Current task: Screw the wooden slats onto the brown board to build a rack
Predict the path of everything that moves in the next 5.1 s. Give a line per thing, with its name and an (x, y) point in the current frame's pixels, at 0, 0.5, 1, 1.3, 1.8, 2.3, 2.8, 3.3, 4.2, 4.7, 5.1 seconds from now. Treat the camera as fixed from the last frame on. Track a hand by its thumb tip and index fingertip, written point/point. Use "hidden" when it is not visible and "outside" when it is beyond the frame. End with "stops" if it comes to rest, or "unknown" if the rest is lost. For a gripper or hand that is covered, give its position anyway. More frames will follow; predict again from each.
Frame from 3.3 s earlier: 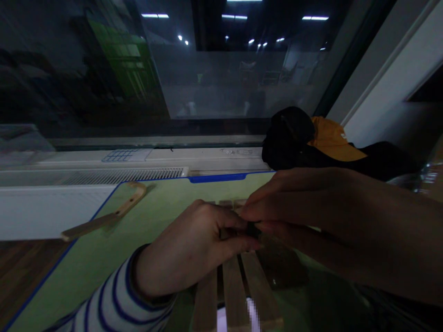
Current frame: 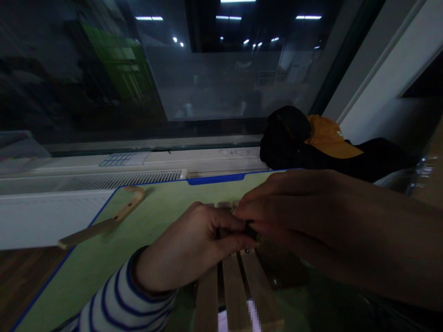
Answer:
left hand: (256, 245)/(258, 248) (252, 243)/(266, 256) (254, 245)/(260, 253) (255, 242)/(257, 253) (255, 245)/(269, 250) (255, 246)/(263, 250) (259, 248)/(261, 253) (253, 247)/(257, 267) (259, 246)/(259, 247) (258, 249)/(255, 252) (252, 248)/(252, 263)
right hand: (265, 225)/(238, 228) (256, 231)/(235, 223) (251, 232)/(241, 225) (257, 234)/(246, 230) (262, 229)/(248, 227) (261, 229)/(253, 227) (269, 233)/(244, 229) (262, 235)/(251, 227) (270, 228)/(250, 221) (261, 227)/(250, 227) (262, 233)/(259, 227)

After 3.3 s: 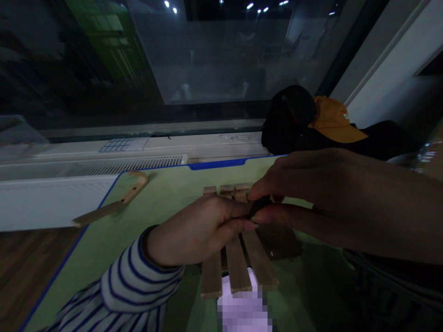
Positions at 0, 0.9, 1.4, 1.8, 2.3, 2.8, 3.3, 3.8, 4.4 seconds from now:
left hand: (253, 224)/(256, 240) (259, 223)/(258, 224) (257, 226)/(254, 229) (252, 225)/(252, 237) (255, 223)/(250, 231) (259, 223)/(259, 229) (254, 223)/(262, 229) (256, 221)/(254, 227) (240, 196)/(249, 185)
right hand: (262, 212)/(252, 206) (270, 206)/(251, 201) (262, 205)/(251, 206) (262, 211)/(260, 206) (267, 220)/(247, 205) (268, 210)/(253, 209) (260, 211)/(258, 205) (269, 219)/(246, 205) (268, 206)/(246, 208)

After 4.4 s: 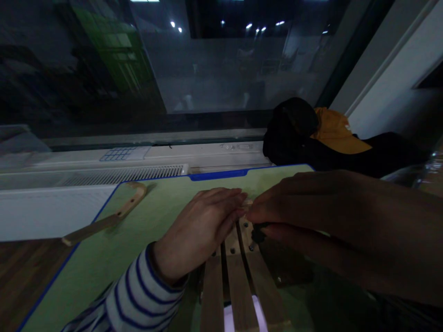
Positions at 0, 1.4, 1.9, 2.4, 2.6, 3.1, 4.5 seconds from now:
small black screwdriver: (258, 233) hidden hidden (262, 257) (260, 259) (260, 258) (261, 242)
smartphone with lit screen: (244, 320) (244, 320) (244, 320) outside outside outside hidden

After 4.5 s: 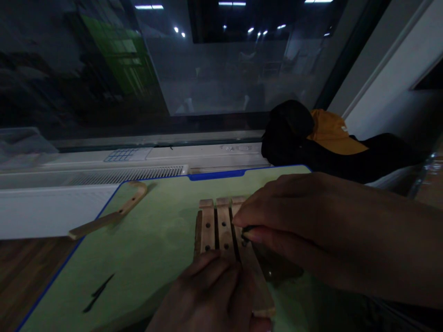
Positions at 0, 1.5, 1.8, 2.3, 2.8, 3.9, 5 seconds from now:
small black screwdriver: (246, 233) (245, 230) (243, 228) (244, 226) (242, 226) (243, 227) (243, 223)
left hand: (265, 314)/(252, 294) (238, 242)/(245, 233) (257, 240)/(256, 232) (256, 239)/(253, 238) (251, 243)/(254, 246) (248, 240)/(250, 249) (246, 237)/(247, 238)
right hand: (264, 232)/(234, 229) (253, 230)/(242, 238) (246, 238)/(233, 234) (249, 236)/(230, 232) unknown

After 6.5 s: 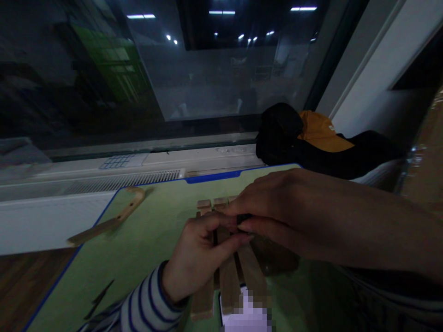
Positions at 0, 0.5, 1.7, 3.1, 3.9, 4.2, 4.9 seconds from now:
left hand: (245, 237)/(242, 232) (244, 235)/(245, 233) (244, 236)/(249, 238) (245, 235)/(249, 240) (244, 236)/(247, 235) (244, 235)/(248, 240) (242, 234)/(252, 230)
right hand: (245, 224)/(233, 226) (243, 226)/(237, 228) (242, 224)/(241, 231) unknown

